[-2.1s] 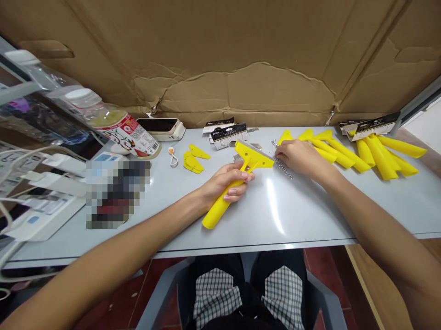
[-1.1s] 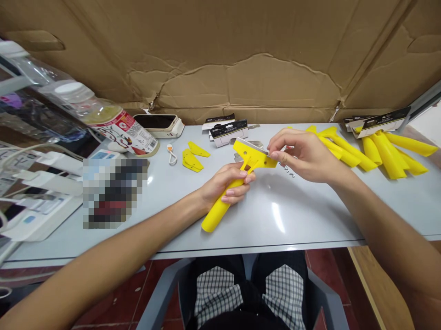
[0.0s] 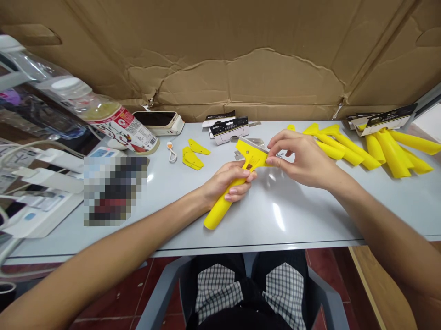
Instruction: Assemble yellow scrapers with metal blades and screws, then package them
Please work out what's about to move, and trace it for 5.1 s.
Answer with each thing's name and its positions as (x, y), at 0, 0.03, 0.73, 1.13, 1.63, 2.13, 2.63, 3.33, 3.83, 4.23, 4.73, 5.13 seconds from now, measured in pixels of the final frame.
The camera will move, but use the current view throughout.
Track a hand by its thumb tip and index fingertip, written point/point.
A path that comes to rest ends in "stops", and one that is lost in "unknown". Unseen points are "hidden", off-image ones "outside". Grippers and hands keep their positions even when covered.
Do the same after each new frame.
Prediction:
small clear screwdriver with red collar: (285, 144) (285, 144) (285, 144) (285, 144) (290, 144) (283, 152) (284, 150) (285, 152) (286, 152) (284, 154) (282, 149) (283, 148)
small metal screw: hidden hidden (265, 158) (262, 156) (262, 154) (256, 150) stops
left hand: (256, 173)/(249, 178) (256, 173)/(249, 178) (252, 170)/(245, 173) (252, 168)/(246, 171) (251, 167)/(243, 168) (247, 163)/(240, 163) (248, 164)/(240, 163) (250, 165)/(243, 166) (253, 168)/(246, 168) (252, 167)/(245, 167) (250, 166)/(243, 165) (249, 165)/(242, 164)
right hand: (267, 159)/(269, 164) (267, 159)/(270, 164) (267, 143)/(275, 151) (295, 147)/(295, 143) (294, 149)/(288, 147) (285, 156)/(279, 155) (286, 153)/(280, 155) (285, 152)/(278, 155) (280, 153)/(281, 155) (281, 155)/(277, 157) (281, 144)/(279, 149) (287, 148)/(284, 144)

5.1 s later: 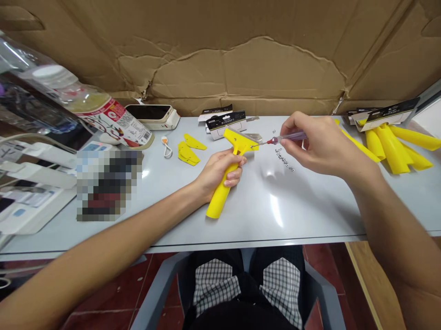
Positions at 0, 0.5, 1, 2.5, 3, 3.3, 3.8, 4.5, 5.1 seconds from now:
right hand: (285, 143)/(282, 139) (288, 140)/(283, 135) (286, 146)/(284, 137) (282, 145)/(278, 137) (280, 141)/(284, 141) (283, 144)/(281, 140) (286, 146)/(282, 139) (285, 146)/(282, 136) (278, 144)/(284, 149)

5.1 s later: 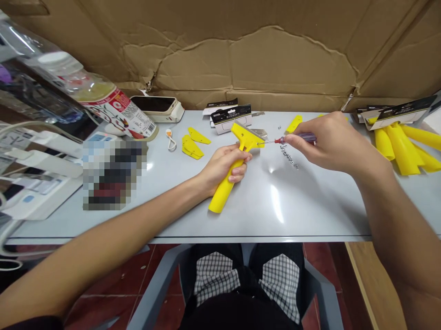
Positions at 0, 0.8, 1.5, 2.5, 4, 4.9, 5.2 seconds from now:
yellow scraper: (234, 167) (234, 167) (237, 165) (245, 166) (247, 167) (248, 173) (248, 174)
small clear screwdriver with red collar: (286, 140) (285, 138) (283, 150) (299, 142) (293, 138) hidden hidden
small metal nut: hidden hidden hidden hidden hidden (278, 139) (268, 149)
left hand: (253, 156)/(246, 156) (252, 155)/(245, 156) (247, 148)/(251, 143) (259, 153)/(258, 147) (261, 154)/(259, 150) (266, 163)/(262, 157) (267, 167)/(262, 159)
right hand: (285, 140)/(290, 145) (288, 138)/(293, 142) (286, 155)/(276, 150) (306, 149)/(302, 143) (293, 144)/(286, 142) (281, 139)/(279, 142) (270, 149)/(269, 153)

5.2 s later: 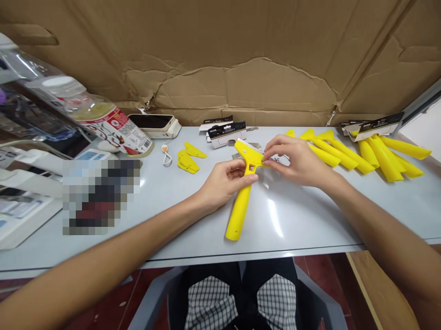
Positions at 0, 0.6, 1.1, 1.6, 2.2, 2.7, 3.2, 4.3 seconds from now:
yellow scraper: (245, 186) (245, 186) (245, 187) (245, 187) (245, 187) (236, 178) (234, 186) (240, 185)
left hand: (263, 178)/(258, 171) (264, 180)/(258, 173) (264, 181)/(258, 173) (265, 182)/(257, 174) (264, 180)/(258, 174) (251, 177)/(252, 154) (252, 180)/(259, 159) (254, 172)/(257, 157)
right hand: (265, 162)/(264, 165) (273, 158)/(265, 163) (275, 161)/(262, 165) (268, 162)/(264, 167) (273, 159)/(263, 153) (263, 160)/(264, 151) (262, 152)/(264, 149) (290, 169)/(287, 173)

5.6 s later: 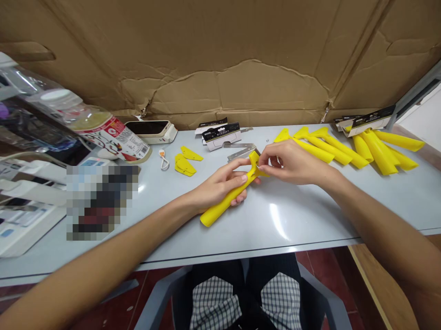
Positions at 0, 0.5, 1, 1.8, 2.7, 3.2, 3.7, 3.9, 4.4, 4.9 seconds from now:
yellow scraper: (236, 190) (236, 190) (236, 190) (236, 192) (231, 184) (230, 183) (232, 184) stops
small clear screwdriver with red collar: hidden hidden hidden hidden (286, 156) (276, 150) (271, 150) (270, 150) (268, 150) (270, 154)
small metal screw: (257, 166) (258, 164) (258, 165) (256, 164) (243, 154) (241, 153) (244, 154) stops
left hand: (253, 176)/(254, 165) (253, 177)/(255, 166) (253, 178)/(255, 168) (254, 179)/(251, 168) (243, 164)/(241, 158) (242, 162)/(239, 158) (246, 164)/(242, 159) stops
right hand: (262, 168)/(263, 172) (262, 164)/(263, 168) (263, 165)/(264, 169) (257, 165)/(260, 164) (288, 163)/(286, 161) (275, 153)/(268, 152) (273, 152)/(262, 153) (273, 151)/(262, 153) (273, 150)/(261, 153) (273, 155)/(266, 161)

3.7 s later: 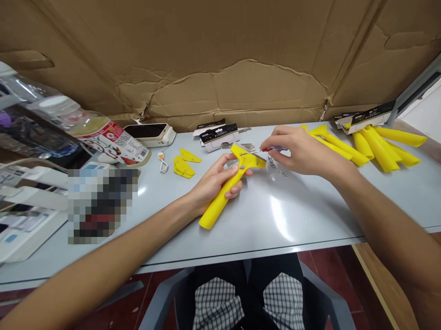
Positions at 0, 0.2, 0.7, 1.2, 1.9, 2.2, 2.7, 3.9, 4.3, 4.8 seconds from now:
right hand: (270, 152)/(260, 153) (271, 151)/(260, 153) (270, 150)/(259, 153) (270, 154)/(263, 161) (270, 153)/(261, 158) (267, 156)/(261, 157) (268, 148)/(259, 146) (271, 152)/(267, 141) (268, 146)/(279, 150) (273, 136)/(280, 145)

